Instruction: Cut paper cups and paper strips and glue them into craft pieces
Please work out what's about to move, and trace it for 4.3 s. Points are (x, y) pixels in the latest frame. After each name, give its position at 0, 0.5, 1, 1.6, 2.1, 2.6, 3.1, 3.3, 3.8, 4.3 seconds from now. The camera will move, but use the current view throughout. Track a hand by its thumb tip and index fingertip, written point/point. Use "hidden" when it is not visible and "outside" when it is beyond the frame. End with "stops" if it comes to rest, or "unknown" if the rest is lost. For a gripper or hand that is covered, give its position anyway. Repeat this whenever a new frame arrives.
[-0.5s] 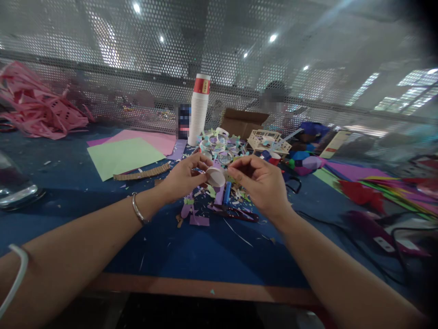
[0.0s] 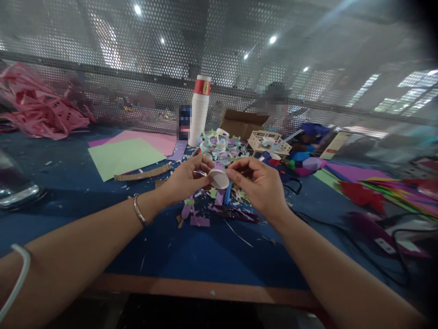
white paper cup base with purple trim: (218, 178) (219, 176) (212, 179) (217, 173) (205, 162) (207, 164) (207, 165) (207, 167) (210, 170) (211, 174)
blue hot glue gun: (282, 167) (282, 167) (282, 167) (282, 167) (282, 167) (266, 162) (288, 142) (276, 141) (263, 144) (258, 144)
left hand: (215, 179)/(213, 170) (215, 177)/(214, 167) (212, 174)/(220, 170) (218, 180)/(216, 170) (207, 163)/(205, 160) (208, 164)/(204, 163) (211, 170)/(206, 164) (211, 172)/(206, 166) (211, 175)/(207, 171) (211, 176)/(211, 175)
right hand: (226, 170)/(228, 172) (229, 168)/(231, 163) (221, 178)/(223, 170) (226, 175)/(227, 171) (262, 164)/(264, 163) (259, 174)/(268, 160) (279, 157)/(296, 143) (271, 156)/(284, 142) (258, 160)/(268, 148) (257, 162)/(264, 148)

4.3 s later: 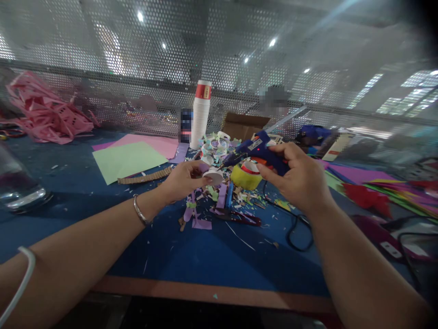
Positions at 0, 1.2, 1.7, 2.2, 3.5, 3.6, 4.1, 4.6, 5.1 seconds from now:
white paper cup base with purple trim: (213, 176) (212, 177) (211, 177) (209, 170) (210, 171) (210, 171) (209, 163) (205, 164) (205, 167)
blue hot glue gun: (259, 149) (258, 149) (261, 148) (265, 147) (261, 147) (260, 147) (273, 145) (277, 155) (260, 166)
left hand: (213, 179)/(213, 178) (212, 180)/(210, 179) (213, 181)/(207, 178) (213, 179)/(207, 170) (213, 179)/(208, 171) (213, 180)/(208, 171) (211, 170)/(206, 162) (206, 167)/(200, 159) (203, 166)/(200, 163)
right hand: (258, 165)/(266, 151) (259, 164)/(265, 151) (261, 164)/(269, 149) (262, 162)/(272, 148) (263, 162)/(269, 149) (262, 162)/(269, 149) (272, 159)/(278, 147) (274, 165)/(284, 156) (259, 165)/(260, 164)

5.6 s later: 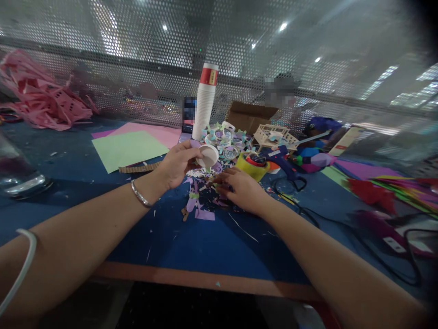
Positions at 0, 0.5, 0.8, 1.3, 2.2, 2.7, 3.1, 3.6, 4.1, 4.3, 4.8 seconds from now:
white paper cup base with purple trim: (208, 155) (209, 156) (209, 154) (208, 153) (207, 155) (208, 161) (209, 162) (209, 162) (211, 167) stops
small green paper cutout: hidden hidden hidden hidden (209, 184) (218, 179) (219, 176) (221, 173) (221, 178) (220, 179) (218, 182)
left hand: (205, 154)/(202, 151) (205, 156)/(203, 150) (205, 154)/(203, 149) (205, 154)/(203, 148) (204, 152)/(203, 149) (207, 156)/(202, 154) (210, 157)/(205, 153) (212, 156)/(209, 152) (217, 161)/(215, 156) (218, 161)/(215, 156) (220, 166)/(215, 156)
right hand: (219, 187)/(213, 184) (219, 184)/(217, 185) (206, 191)/(203, 190) (196, 196)/(193, 195) (215, 187)/(211, 189) (221, 177)/(225, 180) (222, 173)/(227, 181) (225, 170)/(225, 168) (223, 174)/(225, 171) (222, 176)/(226, 173) (220, 179)/(225, 177)

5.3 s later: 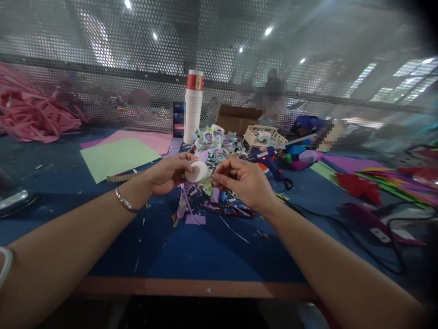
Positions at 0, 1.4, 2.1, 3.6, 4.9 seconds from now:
white paper cup base with purple trim: (197, 172) (197, 188) (195, 183) (204, 175) (201, 163)
left hand: (195, 170)/(195, 161) (199, 184)/(206, 175) (198, 178)/(204, 165) (205, 173)/(203, 167) (205, 163)/(204, 161)
right hand: (212, 176)/(216, 176) (199, 199)/(200, 174) (204, 192)/(204, 169) (214, 173)/(217, 158) (211, 172)/(217, 179)

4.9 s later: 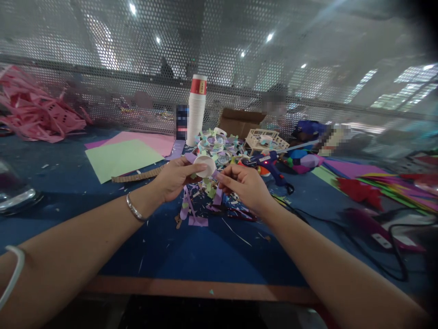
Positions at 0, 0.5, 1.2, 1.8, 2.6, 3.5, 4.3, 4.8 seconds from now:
white paper cup base with purple trim: (205, 166) (207, 188) (204, 167) (207, 166) (210, 168) (207, 163) (219, 119) (219, 126)
left hand: (209, 166)/(207, 164) (206, 195)/(213, 189) (203, 168)/(195, 145) (208, 164)/(197, 148) (207, 164)/(195, 150) (205, 164)/(193, 155) (192, 155)/(182, 148) (193, 156)/(185, 149)
right hand: (214, 175)/(220, 181) (217, 176)/(218, 173) (222, 171)/(225, 175) (220, 173)/(223, 177) (219, 175)/(222, 178) (220, 174)/(224, 178) (226, 130)/(227, 132) (225, 121)/(225, 123)

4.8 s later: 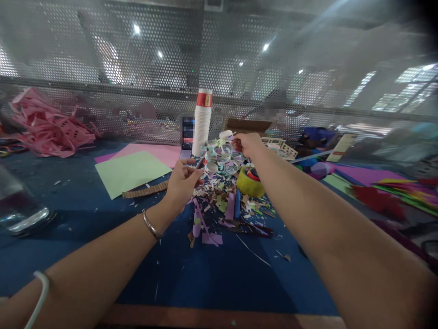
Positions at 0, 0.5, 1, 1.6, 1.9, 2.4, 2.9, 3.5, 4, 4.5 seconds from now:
rounded purple paper strip: (196, 229) (196, 229) (196, 229) (196, 229) (196, 229) (196, 229) (197, 228) (198, 224) (197, 225) (193, 221)
left hand: (204, 170)/(195, 163) (203, 170)/(195, 162) (206, 176)/(204, 180) (197, 197)/(203, 195) (196, 201)/(200, 202) (204, 210)/(201, 208) (200, 223)/(200, 224) (206, 196)/(209, 195) (201, 225)/(200, 212) (206, 203)/(210, 192)
right hand: (232, 131)/(232, 133) (231, 142)/(232, 146) (239, 196)/(242, 201) (249, 230)/(258, 230) (255, 231)/(260, 233) (264, 228)/(265, 228) stops

